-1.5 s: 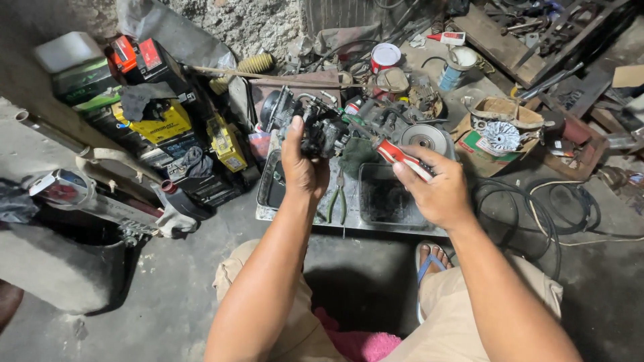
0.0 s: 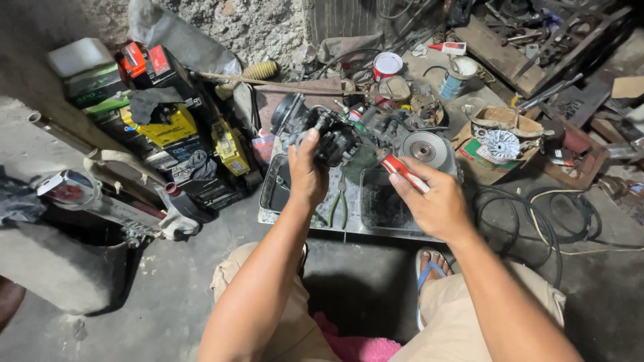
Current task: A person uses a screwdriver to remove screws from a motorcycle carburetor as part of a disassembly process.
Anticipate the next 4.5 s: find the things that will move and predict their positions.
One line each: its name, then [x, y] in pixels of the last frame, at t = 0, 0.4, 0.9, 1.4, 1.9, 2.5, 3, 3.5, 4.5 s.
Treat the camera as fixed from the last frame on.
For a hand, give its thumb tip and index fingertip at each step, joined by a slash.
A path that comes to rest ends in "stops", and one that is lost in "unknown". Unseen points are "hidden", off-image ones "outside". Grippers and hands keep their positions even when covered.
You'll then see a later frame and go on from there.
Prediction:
metal motorcycle carburetor: [317, 131] [312, 131] [328, 132] [350, 133] [363, 128] [344, 138] [317, 133] [320, 132] [313, 132]
screwdriver with stars-and-stripes handle: [389, 162] [388, 164] [407, 139] [410, 142] [428, 142] [401, 149] [389, 158] stops
left hand: [314, 135]/[315, 140] [306, 130]/[310, 139] [324, 121]/[329, 136] [344, 128]/[347, 131] [351, 135]/[354, 137] [346, 135]/[341, 141] [320, 127]/[324, 138] [327, 129]/[327, 140] [325, 136]/[318, 145]
right hand: [395, 178]/[398, 162] [403, 177]/[398, 174] [370, 160]/[388, 154] [350, 158]/[386, 140] [379, 162]/[411, 144] [366, 166]/[392, 150] [391, 172]/[394, 152] [399, 172]/[397, 160] [407, 169]/[410, 157]

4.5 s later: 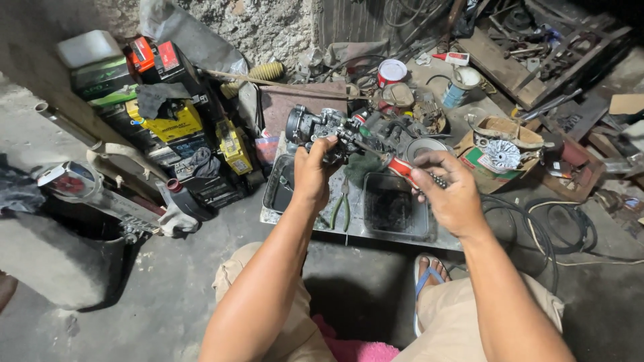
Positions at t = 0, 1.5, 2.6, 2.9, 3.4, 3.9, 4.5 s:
right hand: [415, 172]/[418, 160] [437, 158]/[430, 162] [433, 162]/[420, 162] [423, 165]/[419, 158] [439, 164]/[432, 157] [427, 168]/[427, 155] [427, 169]/[429, 157]

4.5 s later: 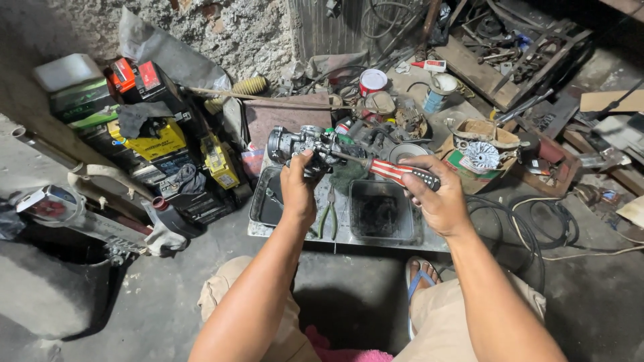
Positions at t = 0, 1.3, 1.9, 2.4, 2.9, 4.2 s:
left hand: [311, 149]/[313, 159] [305, 156]/[304, 166] [310, 154]/[309, 164] [311, 156]/[309, 166] [308, 159]/[308, 171] [311, 162]/[309, 173]
right hand: [403, 173]/[405, 161] [403, 168]/[403, 157] [406, 167]/[406, 157] [421, 160]/[408, 169] [406, 167]/[407, 160] [410, 169]/[405, 165]

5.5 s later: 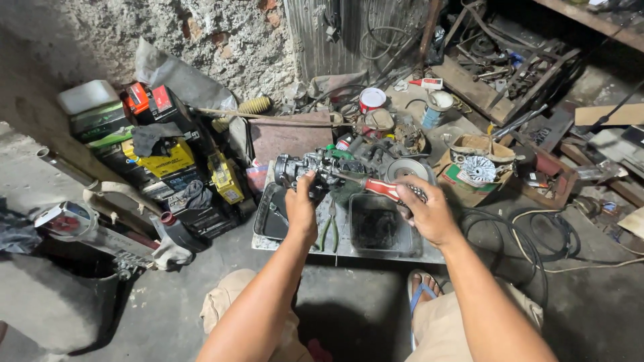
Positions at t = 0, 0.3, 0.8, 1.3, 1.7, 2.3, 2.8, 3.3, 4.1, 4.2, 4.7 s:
right hand: [399, 186]/[392, 183] [391, 194]/[391, 179] [404, 181]/[398, 187] [399, 186]/[398, 187] [408, 178]/[399, 173] [411, 178]/[400, 173] [396, 190]/[401, 173] [401, 189]/[396, 183] [400, 187]/[400, 178] [408, 180]/[400, 178] [397, 190]/[400, 176]

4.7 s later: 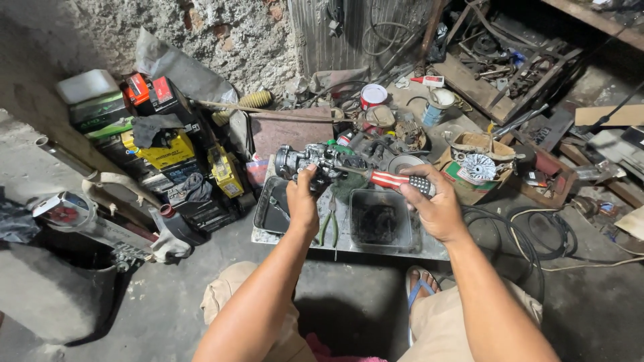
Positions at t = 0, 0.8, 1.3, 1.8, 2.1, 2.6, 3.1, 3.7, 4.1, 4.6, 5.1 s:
right hand: [399, 184]/[402, 171] [408, 182]/[399, 176] [403, 183]/[404, 175] [411, 176]/[401, 177] [398, 182]/[398, 172] [415, 173]/[401, 176] [418, 171]/[400, 175] [413, 174]/[404, 172] [408, 176]/[402, 172] [411, 174]/[401, 173] [423, 170]/[398, 173]

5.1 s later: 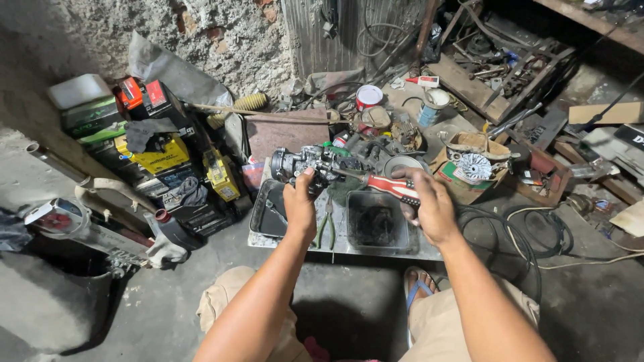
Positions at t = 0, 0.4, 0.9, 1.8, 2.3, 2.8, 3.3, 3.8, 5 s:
right hand: [418, 172]/[394, 174] [409, 177]/[404, 171] [404, 182]/[396, 180] [400, 181]/[402, 171] [397, 183]/[396, 173] [408, 177]/[402, 175] [409, 176]/[397, 175] [404, 178]/[398, 170] [389, 193]/[391, 174]

